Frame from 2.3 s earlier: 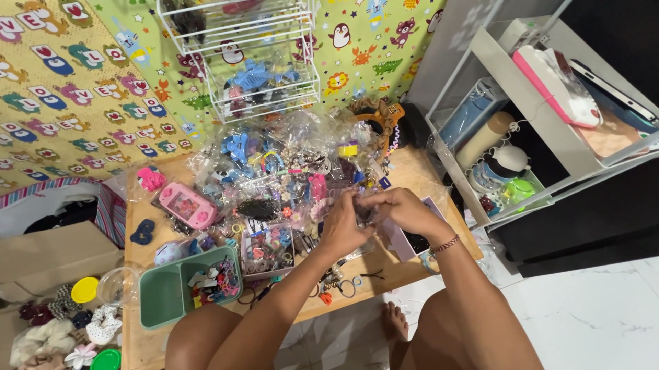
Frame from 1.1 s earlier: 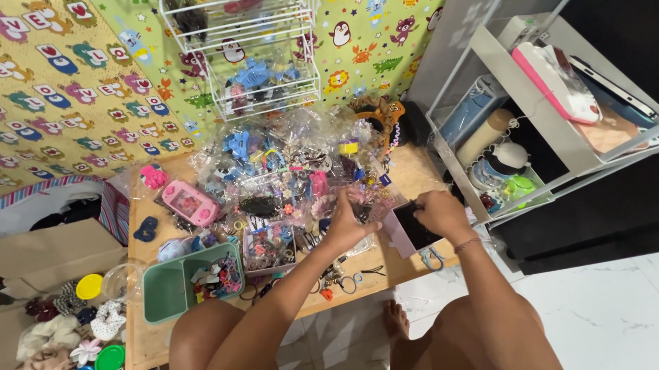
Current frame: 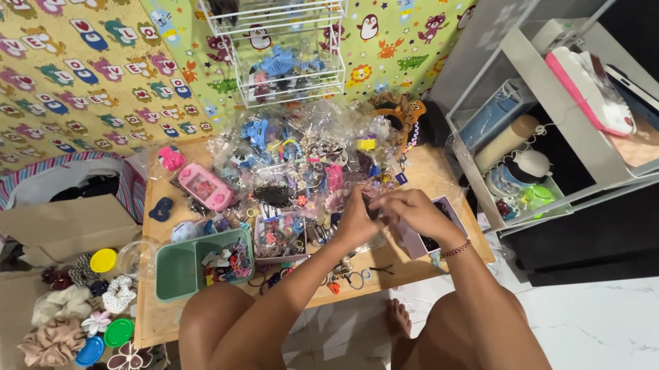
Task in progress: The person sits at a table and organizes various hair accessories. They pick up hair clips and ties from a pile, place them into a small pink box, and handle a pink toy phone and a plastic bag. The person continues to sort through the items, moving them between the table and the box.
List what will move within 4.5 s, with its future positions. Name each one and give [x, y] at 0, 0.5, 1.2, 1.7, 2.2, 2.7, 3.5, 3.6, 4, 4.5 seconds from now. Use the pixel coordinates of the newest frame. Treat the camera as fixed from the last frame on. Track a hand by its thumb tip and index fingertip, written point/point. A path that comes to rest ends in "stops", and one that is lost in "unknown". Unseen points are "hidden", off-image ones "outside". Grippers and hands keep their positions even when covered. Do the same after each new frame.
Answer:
small bunch of black hair elastics: hidden hidden hidden [427, 212] [392, 187] [381, 198] hidden hidden hidden hidden
left hand: [392, 220]/[373, 189] [392, 221]/[370, 187] [393, 217]/[370, 192] [397, 219]/[373, 191] [397, 220]/[373, 192] [393, 221]/[375, 192] [392, 218]/[374, 189] [393, 218]/[375, 189] [375, 192]/[388, 174] [383, 191]/[378, 185]
right hand: [382, 200]/[374, 205] [387, 208]/[385, 205] [432, 220]/[435, 220] [429, 216]/[425, 212] [395, 188]/[398, 183] [402, 198]/[384, 181] [381, 208]/[380, 206] [382, 205]/[384, 203] [390, 199]/[386, 200] [396, 201]/[404, 199]

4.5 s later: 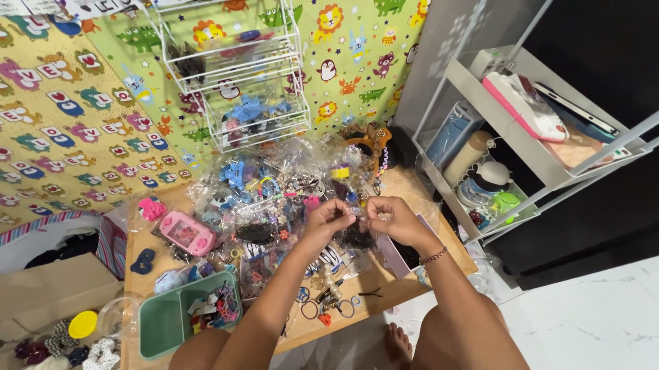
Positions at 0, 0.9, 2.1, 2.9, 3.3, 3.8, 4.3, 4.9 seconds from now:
clear plastic bag of black hair elastics: [355, 232] [347, 227] [352, 225] [342, 229] [342, 229] [341, 212] [335, 220] [331, 214]
left hand: [355, 219]/[350, 214] [352, 215]/[354, 212] [350, 217]/[339, 207] [344, 218]/[342, 205] [344, 217]/[338, 201] [331, 197]/[333, 200] [321, 192]/[324, 195] [319, 193]/[321, 195]
right hand: [368, 227]/[374, 225] [362, 212]/[354, 212] [351, 205]/[351, 203] [369, 203]/[364, 202] [356, 210]/[357, 208] [352, 205]/[356, 205] [357, 195]/[356, 199] [353, 194]/[348, 199]

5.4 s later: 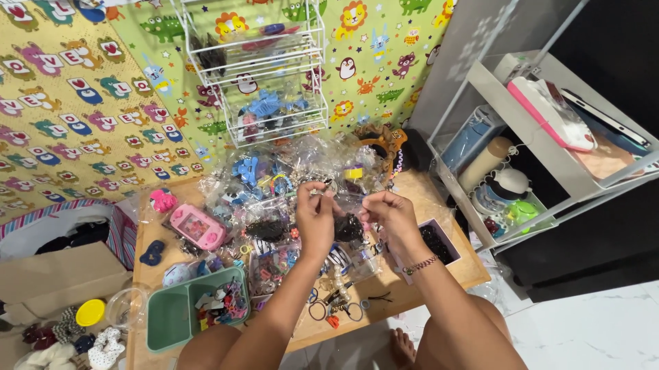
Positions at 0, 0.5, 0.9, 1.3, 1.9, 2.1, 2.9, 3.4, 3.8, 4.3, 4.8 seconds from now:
clear plastic bag of black hair elastics: [348, 224] [350, 220] [358, 223] [355, 237] [366, 251] [360, 259] [247, 250] [172, 244] stops
clear plastic bag: hidden hidden hidden hidden hidden hidden hidden hidden [456, 218] [449, 172] [356, 222]
left hand: [326, 194]/[324, 187] [327, 198]/[344, 190] [347, 216]/[341, 199] [336, 228]/[341, 230] [348, 236]/[350, 240] [343, 241]/[347, 247] [255, 253]/[246, 228] [291, 251]/[291, 243] [399, 249]/[405, 246] [406, 217]/[408, 213] [347, 219]/[345, 228]
right hand: [363, 204]/[363, 200] [362, 201]/[359, 178] [365, 209]/[363, 194] [364, 229]/[360, 221] [359, 238]/[358, 240] [353, 246]/[358, 252] [418, 252]/[425, 260] [513, 213]/[504, 215] [459, 218]/[455, 213] [458, 173]/[455, 163] [375, 217]/[369, 206]

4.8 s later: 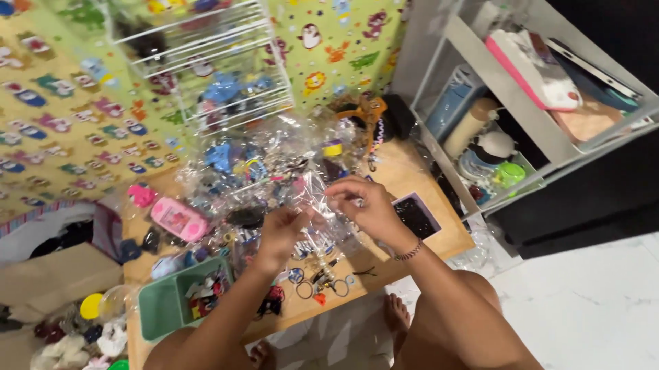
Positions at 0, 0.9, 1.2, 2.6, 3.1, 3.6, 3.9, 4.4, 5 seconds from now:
clear plastic bag: [317, 211] [319, 234] [319, 231] [319, 231] [313, 237] [317, 237] [322, 224] [326, 210] [308, 224]
left hand: [310, 208]/[310, 216] [282, 212]/[287, 210] [305, 225]/[304, 218] [302, 229]/[309, 233] [299, 226]/[299, 226] [304, 233]/[309, 234] [308, 244]/[318, 244] [312, 244]/[313, 241] [291, 220]/[285, 217]
right hand: [334, 205]/[325, 194] [324, 208]/[323, 216] [322, 210]/[319, 215] [325, 211]/[321, 217] [310, 217]/[308, 226] [317, 216]/[317, 223] [335, 189]/[332, 196] [366, 175]/[362, 174] [327, 190]/[323, 194]

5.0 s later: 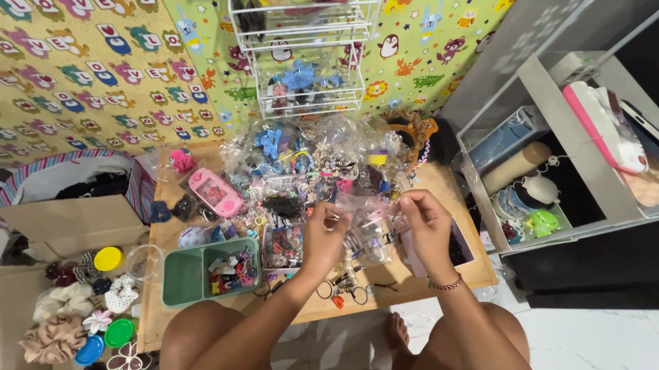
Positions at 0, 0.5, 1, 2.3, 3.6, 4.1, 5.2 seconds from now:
clear plastic bag: [369, 226] [361, 227] [370, 224] [356, 240] [376, 234] [381, 233] [384, 235]
small bunch of black hair elastics: hidden hidden hidden hidden [456, 216] [417, 215] [387, 239]
left hand: [350, 217]/[343, 213] [342, 219]/[340, 212] [342, 217]/[342, 212] [334, 209]/[343, 212] [354, 225]/[360, 229] stops
right hand: [401, 198]/[396, 201] [373, 224]/[379, 202] [400, 206]/[396, 209] [377, 227]/[350, 213] [458, 218]/[460, 211] [417, 220]/[419, 212] [454, 210]/[433, 202]

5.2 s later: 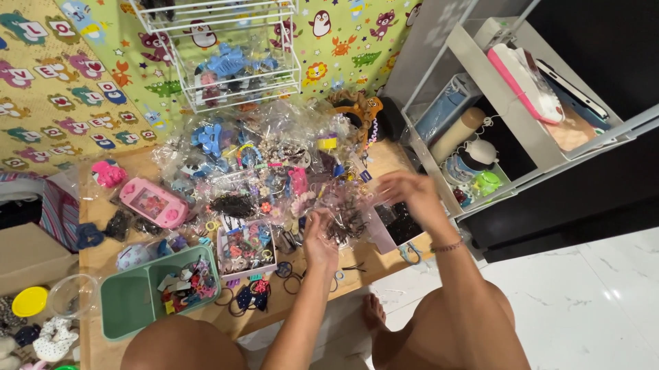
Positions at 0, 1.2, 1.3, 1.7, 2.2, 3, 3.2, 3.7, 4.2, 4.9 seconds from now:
left hand: [312, 212]/[319, 211] [314, 214]/[325, 214] [315, 215]/[328, 216] [306, 220]/[319, 214] [308, 220]/[321, 217] [312, 218]/[328, 216] [307, 219]/[322, 214] [308, 221]/[325, 212] [325, 219]/[324, 212] [334, 223]/[328, 222]
right hand: [401, 183]/[381, 177] [372, 219]/[366, 208] [362, 227]/[354, 220] [404, 202]/[396, 198] [398, 210]/[396, 205] [363, 218]/[346, 215] [384, 201]/[357, 189] [388, 222]/[389, 215] [404, 211]/[397, 210] [367, 211]/[352, 206]

